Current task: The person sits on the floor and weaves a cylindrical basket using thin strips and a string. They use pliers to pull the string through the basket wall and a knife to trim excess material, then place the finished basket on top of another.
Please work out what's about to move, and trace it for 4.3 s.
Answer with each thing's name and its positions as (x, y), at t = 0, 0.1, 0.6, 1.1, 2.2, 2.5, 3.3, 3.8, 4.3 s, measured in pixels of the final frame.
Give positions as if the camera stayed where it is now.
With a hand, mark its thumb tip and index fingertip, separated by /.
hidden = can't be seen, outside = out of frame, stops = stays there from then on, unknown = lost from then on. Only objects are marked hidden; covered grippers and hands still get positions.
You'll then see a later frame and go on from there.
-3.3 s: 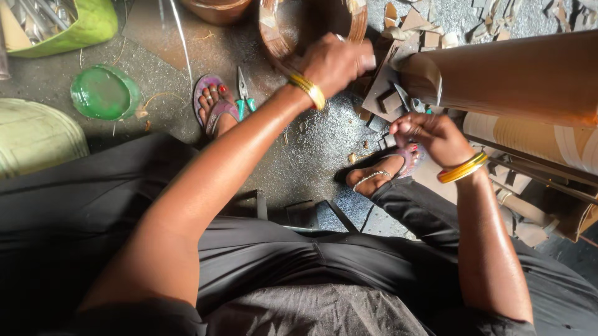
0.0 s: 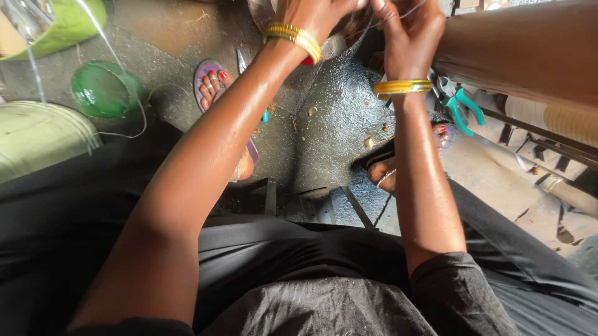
thin length of wire: (378, 21) (381, 27) (417, 39) (346, 99) (311, 167) (321, 132) (343, 126) (317, 163) (300, 213)
brown cylindrical wound coil: (304, 14) (304, 14) (304, 14) (304, 14) (304, 14) (304, 14) (316, 1) (321, 10) (326, 7)
left hand: (366, 14)/(344, 12) (356, 33)/(337, 28) (342, 75)/(340, 55) (314, 109)/(308, 114) (245, 288)/(245, 281) (295, 152)/(289, 142) (311, 76)/(311, 48) (319, 78)/(319, 56) (321, 87)/(333, 49)
right hand: (373, 0)/(383, 4) outside/(391, 7) (393, 12)/(375, 42) (406, 28)/(410, 34) (355, 80)/(358, 65) (327, 125)/(316, 125) (379, 130)/(363, 134) (336, 190)/(318, 193) (321, 216)/(305, 214)

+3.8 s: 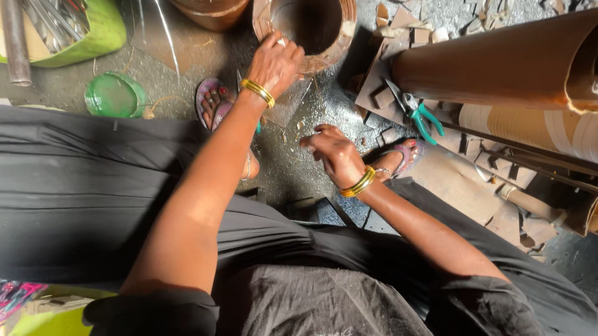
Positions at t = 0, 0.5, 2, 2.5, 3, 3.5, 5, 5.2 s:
steel-bladed knife: (395, 93) (395, 93) (395, 93) (396, 94) (398, 97) (393, 99) (303, 98) (294, 108)
thin length of wire: (301, 126) (286, 176) (272, 209) (267, 210) (272, 180) (272, 180) (254, 204) (250, 217)
left hand: (302, 68)/(302, 49) (304, 75)/(313, 43) (306, 98)/(308, 79) (304, 95)/(310, 88) (277, 53)/(267, 42) (271, 23)/(266, 17) (292, 102)/(295, 102) (290, 112)/(293, 113)
right hand: (316, 145)/(301, 144) (304, 173)/(291, 168) (417, 128)/(441, 105) (409, 125)/(416, 113) (411, 122)/(414, 114) (403, 109)/(408, 105) (320, 93)/(314, 86) (316, 105)/(306, 97)

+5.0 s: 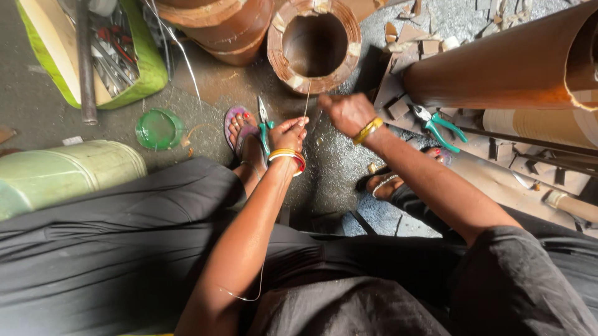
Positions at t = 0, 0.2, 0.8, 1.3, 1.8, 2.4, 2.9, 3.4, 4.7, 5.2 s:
teal-handled cutting pliers: (436, 125) (436, 125) (436, 125) (436, 125) (436, 125) (430, 129) (340, 150) (320, 152) (423, 121) (423, 121)
steel-bladed knife: (318, 114) (310, 124) (312, 135) (301, 156) (436, 116) (445, 112) stops
thin length of wire: (273, 215) (270, 227) (283, 234) (274, 247) (286, 236) (285, 238) (279, 234) (281, 233) (302, 222) (277, 217)
left hand: (304, 117)/(308, 117) (304, 126)/(307, 127) (300, 163)/(305, 165) (304, 179)/(309, 183) (304, 158)/(310, 156) (299, 153)/(299, 152) (301, 148)/(304, 149) (300, 149)/(305, 154) (342, 142)/(347, 141) (332, 145)/(332, 147)
right hand: (330, 106)/(324, 100) (327, 118)/(317, 111) (329, 144)/(322, 137) (326, 167)/(322, 161) (455, 121)/(456, 106) (429, 138)/(441, 122) (337, 162)/(338, 163) (314, 162)/(315, 146) (389, 137)/(391, 122) (374, 137)/(368, 125)

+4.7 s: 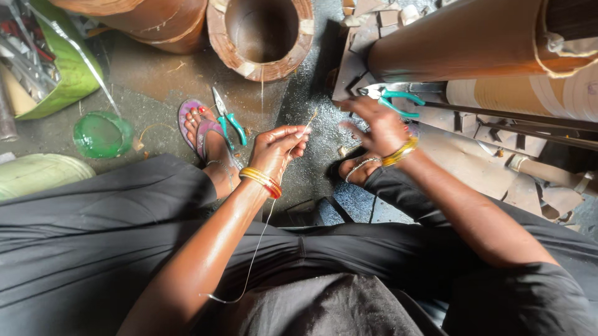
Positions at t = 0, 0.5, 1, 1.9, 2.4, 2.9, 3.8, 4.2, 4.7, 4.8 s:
thin length of wire: (266, 224) (241, 221) (283, 122) (282, 116) (287, 110) (284, 103) (285, 102) (282, 101) stops
left hand: (301, 133)/(306, 131) (292, 136)/(292, 139) (279, 116)/(284, 112) (293, 35)/(280, 31) (293, 38)/(279, 33) (293, 33)/(285, 29) (290, 28)/(275, 23) (290, 29)/(276, 25) (282, 33)/(275, 31) (283, 31)/(274, 28)
right hand: (351, 122)/(352, 106) (334, 125)/(327, 112) (306, 74)/(305, 62) (286, 14)/(281, 22) (289, 19)/(290, 3) (286, 28)/(282, 17) (286, 20)/(286, 8) (283, 26)/(277, 9) (289, 13)/(291, 15) (286, 16)/(286, 9)

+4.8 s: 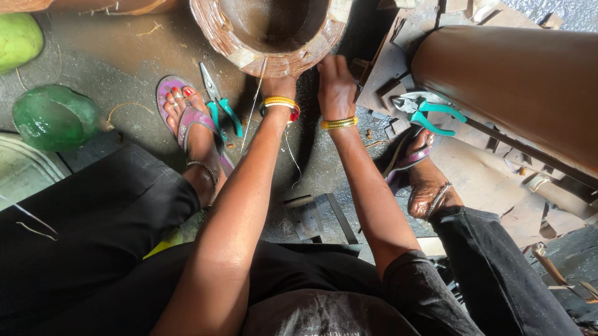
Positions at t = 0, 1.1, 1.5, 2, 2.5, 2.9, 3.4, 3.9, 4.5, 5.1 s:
thin length of wire: (291, 154) (288, 151) (283, 157) (280, 155) (278, 161) (278, 159) (278, 161) stops
left hand: (305, 46)/(291, 34) (308, 42)/(294, 33) (302, 43)/(290, 34) (300, 46)/(285, 38) (301, 40)/(280, 30) (297, 44)/(286, 38) stops
right hand: (314, 40)/(315, 30) (305, 41)/(304, 27) (306, 41)/(310, 36) (301, 46)/(295, 45) (287, 48)/(287, 34) (300, 43)/(291, 50) (291, 43)/(291, 39) (293, 50)/(293, 40) (300, 45)/(295, 57) (293, 46)/(291, 50)

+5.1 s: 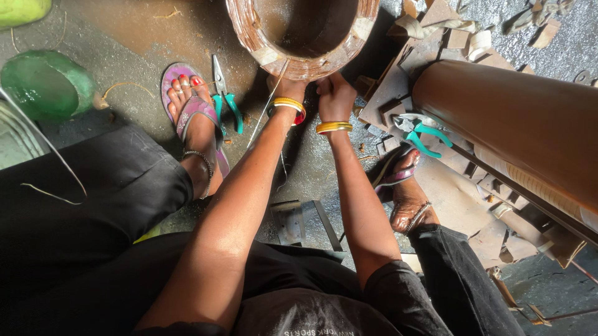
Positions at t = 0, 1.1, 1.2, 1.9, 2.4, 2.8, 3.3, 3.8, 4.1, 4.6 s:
teal-handled cutting pliers: (419, 132) (405, 148) (402, 152) (315, 127) (316, 122) (314, 119) (314, 120) (330, 159) (403, 150) (410, 145)
thin length of wire: (283, 163) (282, 172) (281, 172) (295, 182) (296, 181) (295, 177) (297, 179) (302, 179) (306, 178) (312, 177)
left hand: (323, 52)/(309, 43) (319, 90)/(314, 79) (317, 89)/(311, 78) (320, 69)/(293, 62) (321, 67)/(294, 60) (319, 67)/(295, 60) (313, 71)/(296, 65) (312, 79)/(302, 74) (319, 86)/(315, 85) (315, 80)/(308, 81)
right hand: (318, 54)/(315, 58) (399, 164)/(424, 140) (393, 163)/(418, 146) (302, 120)/(301, 119) (305, 116)/(303, 110) (301, 114)/(300, 109) (302, 118)/(296, 113) (318, 156)/(322, 160) (392, 155)/(414, 150) (328, 140)/(332, 132)

